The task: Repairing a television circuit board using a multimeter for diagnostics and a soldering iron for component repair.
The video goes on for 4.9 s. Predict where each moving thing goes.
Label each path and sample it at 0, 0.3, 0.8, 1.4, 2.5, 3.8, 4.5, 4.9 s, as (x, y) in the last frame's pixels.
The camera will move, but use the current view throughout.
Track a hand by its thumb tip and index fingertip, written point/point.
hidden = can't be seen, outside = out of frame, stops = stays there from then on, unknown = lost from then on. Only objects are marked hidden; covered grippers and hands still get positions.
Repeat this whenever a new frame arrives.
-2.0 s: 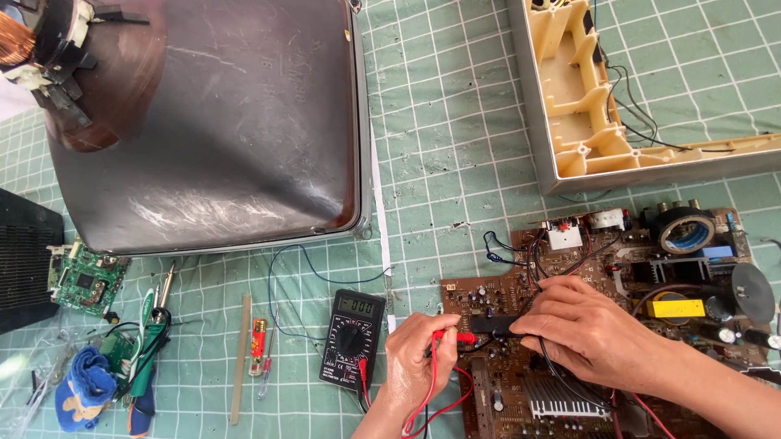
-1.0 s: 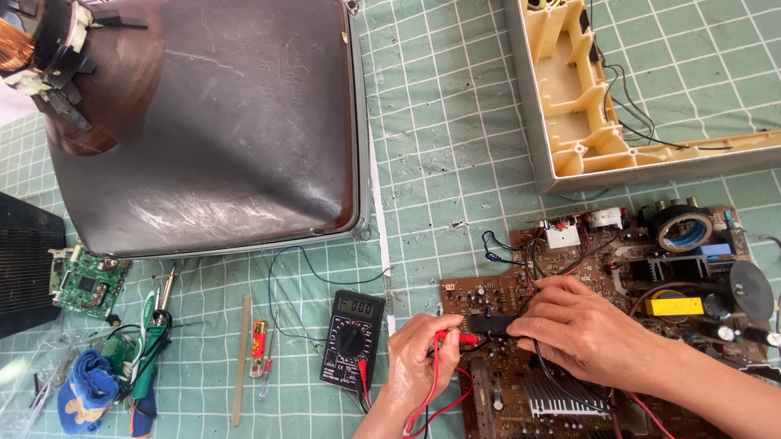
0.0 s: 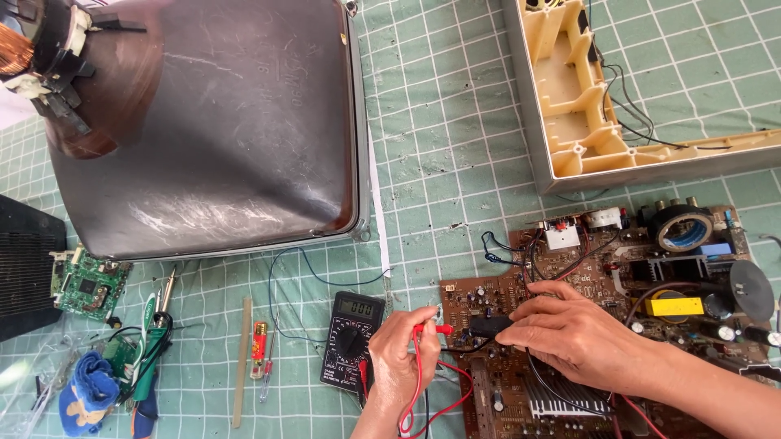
red test probe with lead: (436, 328) (436, 328) (436, 330) (436, 330) (456, 322) (493, 326) stops
black test probe with lead: (508, 339) (508, 338) (507, 339) (507, 339) (525, 319) stops
left hand: (432, 328)/(434, 311) (432, 327)/(435, 311) (433, 328)/(437, 311) (433, 328)/(437, 312) (447, 330)/(443, 315) (486, 345)/(484, 327) stops
right hand: (523, 352)/(502, 339) (525, 353)/(503, 337) (523, 352)/(501, 338) (525, 351)/(502, 336) (545, 322)/(539, 314) (542, 318)/(538, 310) stops

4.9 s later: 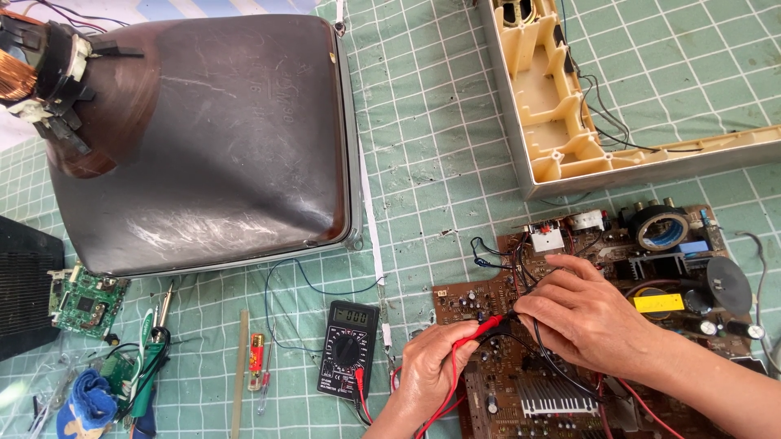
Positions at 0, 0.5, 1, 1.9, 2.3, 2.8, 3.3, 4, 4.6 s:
red test probe with lead: (483, 327) (483, 327) (474, 336) (488, 354) (492, 355) (490, 354) (487, 352) (458, 326) (415, 314)
black test probe with lead: (516, 316) (516, 316) (514, 321) (515, 338) (515, 339) (515, 337) (518, 340) (675, 405) outside
left hand: (478, 346)/(475, 327) (478, 346)/(475, 327) (459, 340)/(458, 327) (482, 360)/(483, 346) (485, 362)/(490, 348) (483, 361)/(486, 343) (482, 364)/(483, 350) (442, 366)/(448, 353) outside/(400, 418)
right hand: (530, 317)/(521, 309) (529, 318)/(521, 308) (532, 319)/(524, 316) (531, 348)/(519, 340) (534, 349)/(520, 338) (531, 347)/(520, 338) (534, 346)/(524, 338) outside/(701, 434) outside

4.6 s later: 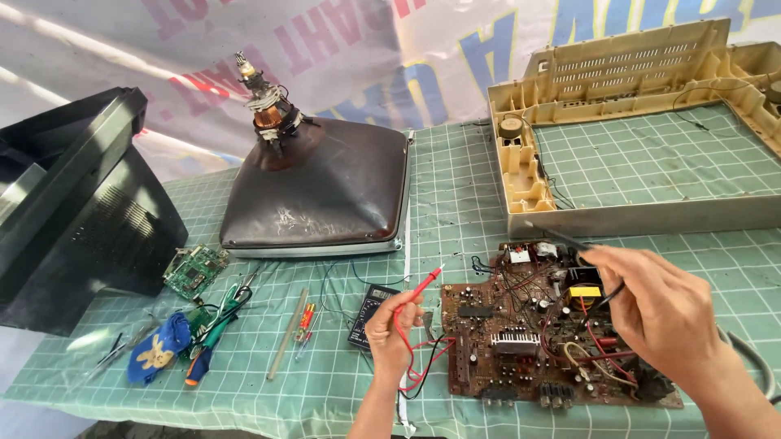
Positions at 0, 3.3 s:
black digital multimeter: (371, 318) (380, 298)
red test probe with lead: (425, 283) (453, 434)
black test probe with lead: (563, 238) (511, 415)
left hand: (412, 307)/(412, 294) (394, 318)/(362, 294)

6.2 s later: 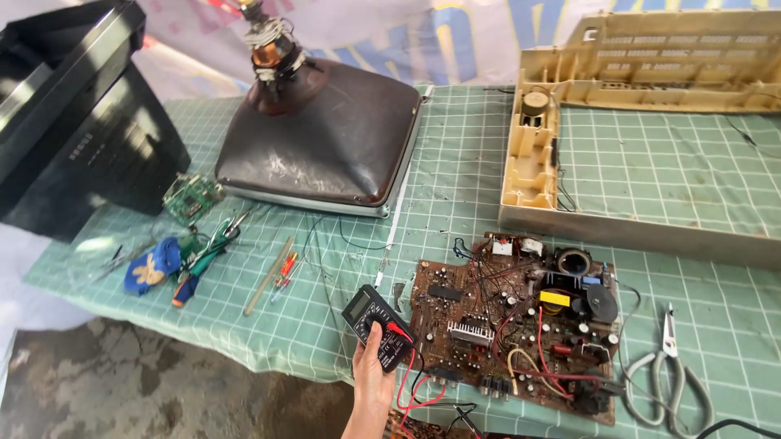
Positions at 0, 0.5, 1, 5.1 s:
black digital multimeter: (378, 327) (379, 336) (370, 354) (350, 342)
red test probe with lead: hidden hidden outside (481, 433)
black test probe with lead: (469, 421) (461, 438) outside (487, 420)
left hand: (375, 329)/(377, 324) (376, 339)/(379, 335) (367, 359)/(372, 354) (349, 353)/(347, 339)

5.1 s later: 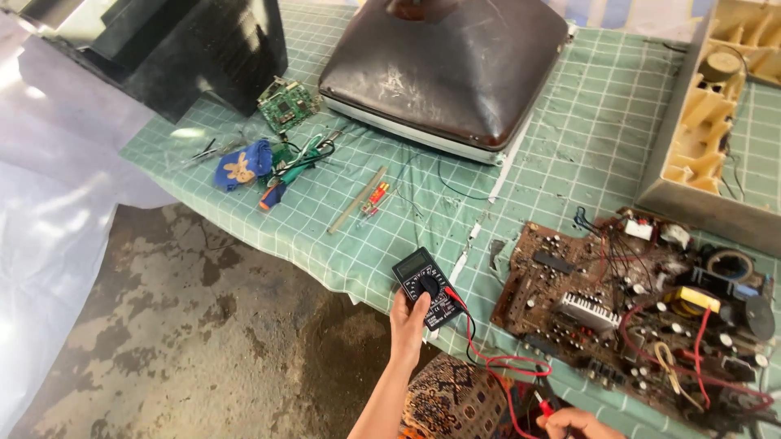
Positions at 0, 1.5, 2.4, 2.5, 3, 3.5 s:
black digital multimeter: (427, 288) (433, 284) (432, 290) (434, 290) (437, 293) (435, 302)
red test probe with lead: (547, 410) outside outside outside (564, 410) (533, 382)
black test probe with lead: (549, 398) outside (616, 432) (615, 432) (571, 393) (547, 367)
left hand: (427, 298)/(423, 283) (426, 291)/(427, 281) (427, 299)/(429, 286) (429, 299)/(431, 287) (432, 302)/(433, 287) (432, 316)/(432, 295)
right hand: (554, 434)/(554, 430) outside outside outside (561, 426)/(564, 422) (526, 412)/(524, 395)

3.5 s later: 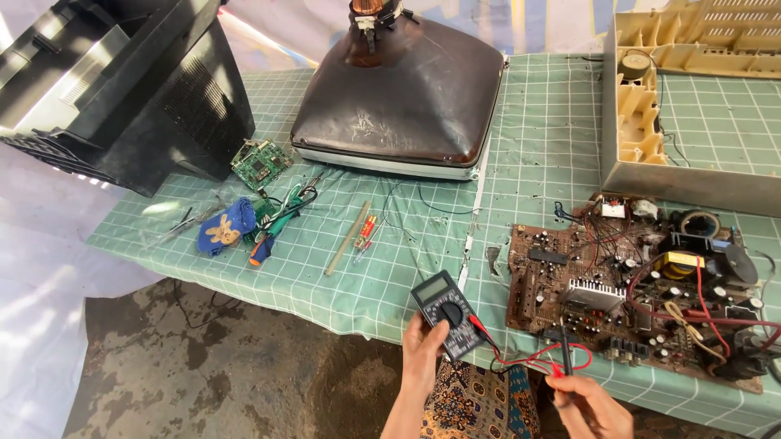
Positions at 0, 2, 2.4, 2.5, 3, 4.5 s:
black digital multimeter: (448, 313) hidden outside (434, 429) (356, 343) (443, 366)
red test probe with lead: (558, 372) (598, 228) (729, 242) (691, 286) (612, 379) (481, 360)
black test probe with lead: (566, 354) (585, 186) (600, 276) (603, 294) (615, 361) (493, 353)
right hand: (558, 403)/(553, 386) (583, 265)/(578, 248) (693, 289)/(689, 273) (737, 334)/(698, 292) (611, 412)/(595, 395) (469, 391)/(460, 386)

